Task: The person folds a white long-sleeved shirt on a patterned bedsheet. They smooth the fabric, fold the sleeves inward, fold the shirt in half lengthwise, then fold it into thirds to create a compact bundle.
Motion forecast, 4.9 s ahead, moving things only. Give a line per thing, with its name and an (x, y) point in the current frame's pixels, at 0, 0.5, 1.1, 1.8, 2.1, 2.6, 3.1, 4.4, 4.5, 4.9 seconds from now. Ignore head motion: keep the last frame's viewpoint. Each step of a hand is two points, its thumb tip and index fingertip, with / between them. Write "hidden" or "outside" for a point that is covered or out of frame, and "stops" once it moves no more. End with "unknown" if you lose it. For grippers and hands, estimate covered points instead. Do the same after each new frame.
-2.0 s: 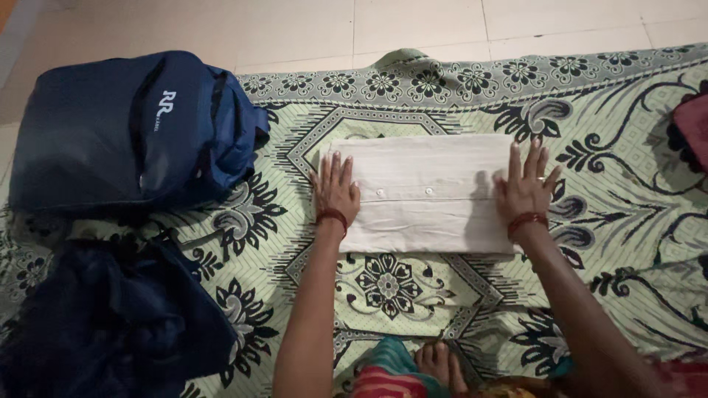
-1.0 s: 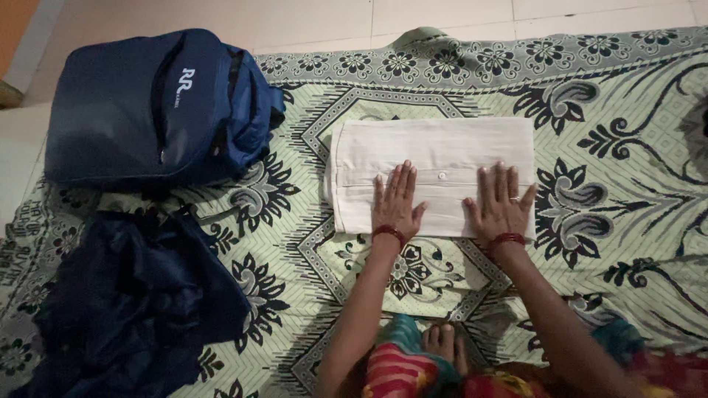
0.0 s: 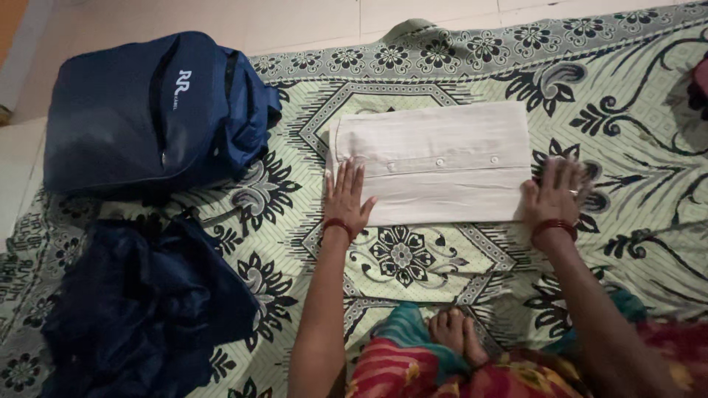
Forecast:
left hand: (374, 199)/(359, 165) (375, 199)/(360, 162) (374, 199)/(360, 162) (372, 200)/(357, 163) (373, 200)/(358, 164) (373, 201)/(358, 164) (371, 200)/(357, 164) (371, 199)/(356, 163) (372, 199)/(357, 164) (386, 185)/(369, 155)
right hand: (528, 183)/(551, 157) (412, 199)/(425, 163) (457, 197)/(479, 164) (507, 187)/(543, 161) (419, 187)/(436, 150) (389, 177)/(400, 139) (429, 162)/(435, 124) (460, 195)/(483, 162) (477, 194)/(501, 164) (523, 183)/(550, 154)

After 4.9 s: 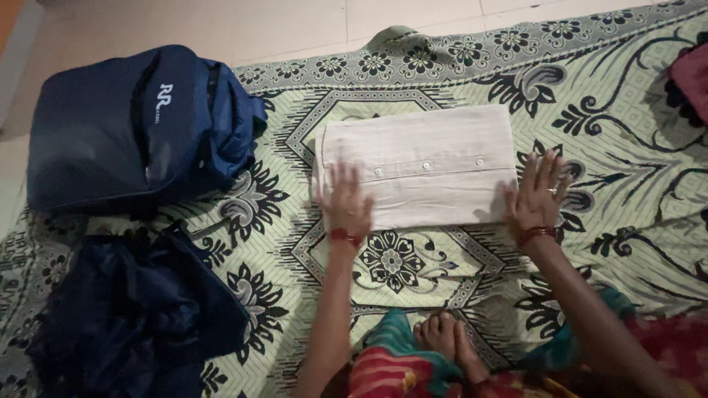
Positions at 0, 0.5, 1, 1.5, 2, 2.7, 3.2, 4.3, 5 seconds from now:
left hand: (374, 191)/(356, 162) (437, 202)/(426, 170) (383, 204)/(364, 175) (359, 208)/(341, 180) (361, 207)/(343, 180) (375, 191)/(380, 199) (340, 181)/(384, 177) (303, 174)/(336, 152) (304, 186)/(329, 172)
right hand: (509, 182)/(534, 153) (469, 187)/(484, 155) (467, 189)/(482, 157) (475, 186)/(491, 154) (499, 161)/(523, 142) (505, 145)/(506, 140) (478, 178)/(480, 167) (509, 163)/(513, 161) (543, 167)/(531, 165)

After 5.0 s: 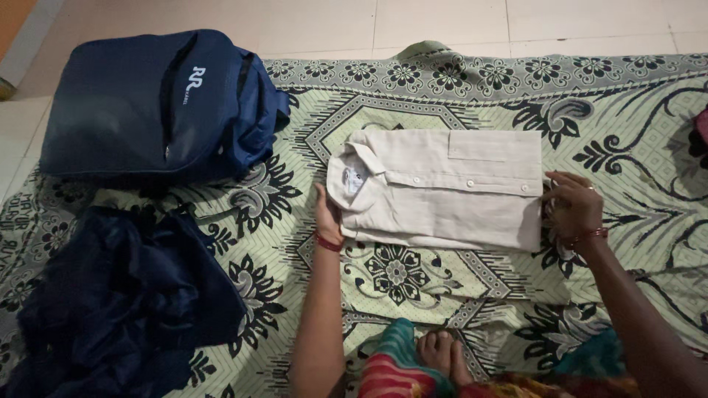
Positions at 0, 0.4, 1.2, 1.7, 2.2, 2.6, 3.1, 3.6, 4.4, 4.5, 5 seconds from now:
left hand: (317, 183)/(343, 174) (352, 197)/(349, 179) (346, 214)/(340, 214) (359, 215)/(342, 218) (357, 222)/(340, 222) (357, 227)/(335, 216) (355, 227)/(330, 218) (351, 229)/(333, 224) (353, 222)/(338, 212) (351, 221)/(336, 214) (344, 227)/(337, 217)
right hand: (557, 198)/(545, 195) (531, 188)/(548, 186) (526, 211)/(554, 199) (519, 247)/(520, 229) (527, 247)/(530, 248) (522, 254)/(531, 251) (529, 250)/(531, 248) (521, 252)/(528, 253) (511, 254)/(513, 236) (513, 259)/(513, 238) (519, 253)/(517, 249)

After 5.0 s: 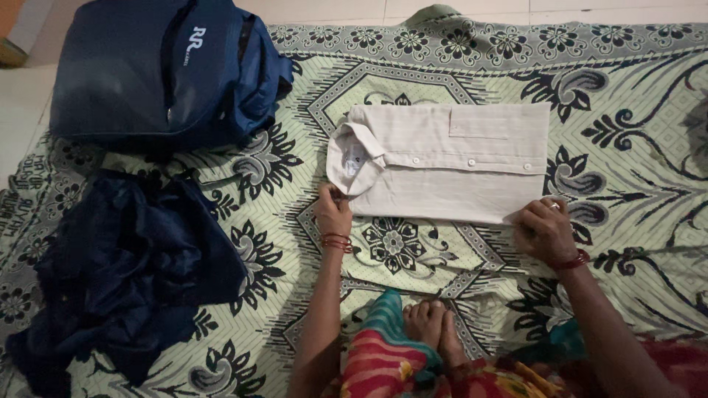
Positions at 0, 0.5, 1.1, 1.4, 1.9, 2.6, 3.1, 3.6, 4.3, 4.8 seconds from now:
left hand: (343, 197)/(335, 187) (360, 190)/(354, 176) (431, 182)/(424, 146) (428, 183)/(421, 147) (426, 187)/(421, 150) (438, 169)/(437, 139) (453, 173)/(451, 137) (452, 174)/(452, 136) (453, 173)/(453, 136) (466, 163)/(464, 127)
right hand: (517, 227)/(516, 223) (512, 200)/(508, 191) (466, 177)/(486, 140) (470, 179)/(490, 141) (471, 180)/(494, 142) (472, 178)/(498, 141) (473, 168)/(485, 137) (484, 144)/(504, 109) (469, 150)/(480, 117) (465, 156)/(469, 122)

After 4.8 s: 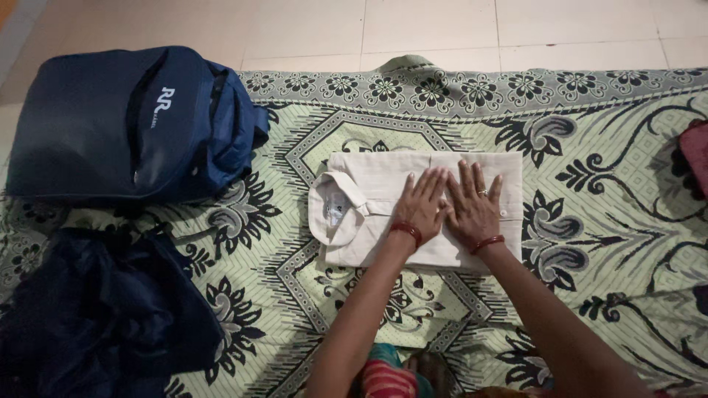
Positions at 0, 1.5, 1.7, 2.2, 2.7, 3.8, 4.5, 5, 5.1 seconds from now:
left hand: (447, 208)/(443, 172) (343, 163)/(331, 143) (331, 163)/(324, 165) (340, 164)/(329, 167) (333, 172)/(321, 185) (324, 215)/(306, 204) (347, 248)/(331, 252) (332, 250)/(322, 247) (333, 250)/(322, 247)

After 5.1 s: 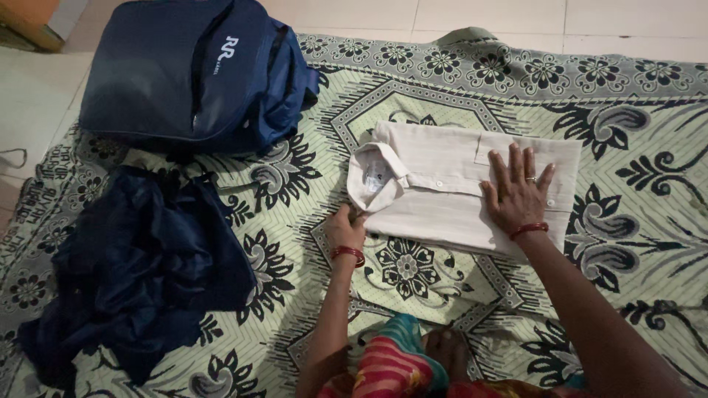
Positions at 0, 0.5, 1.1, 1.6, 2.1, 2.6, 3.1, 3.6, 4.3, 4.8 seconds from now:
left hand: (363, 219)/(352, 215) (365, 212)/(355, 214) (357, 214)/(350, 212) (361, 213)/(344, 200) (353, 216)/(349, 204) (410, 213)/(422, 188) (425, 215)/(420, 183) stops
right hand: (485, 183)/(494, 153) (485, 183)/(494, 153) (485, 182)/(494, 151) (484, 195)/(498, 160) (502, 233)/(535, 202) (508, 218)/(530, 187) (502, 210)/(538, 180) (484, 203)/(508, 172) (471, 206)/(486, 170) (494, 201)/(520, 167)

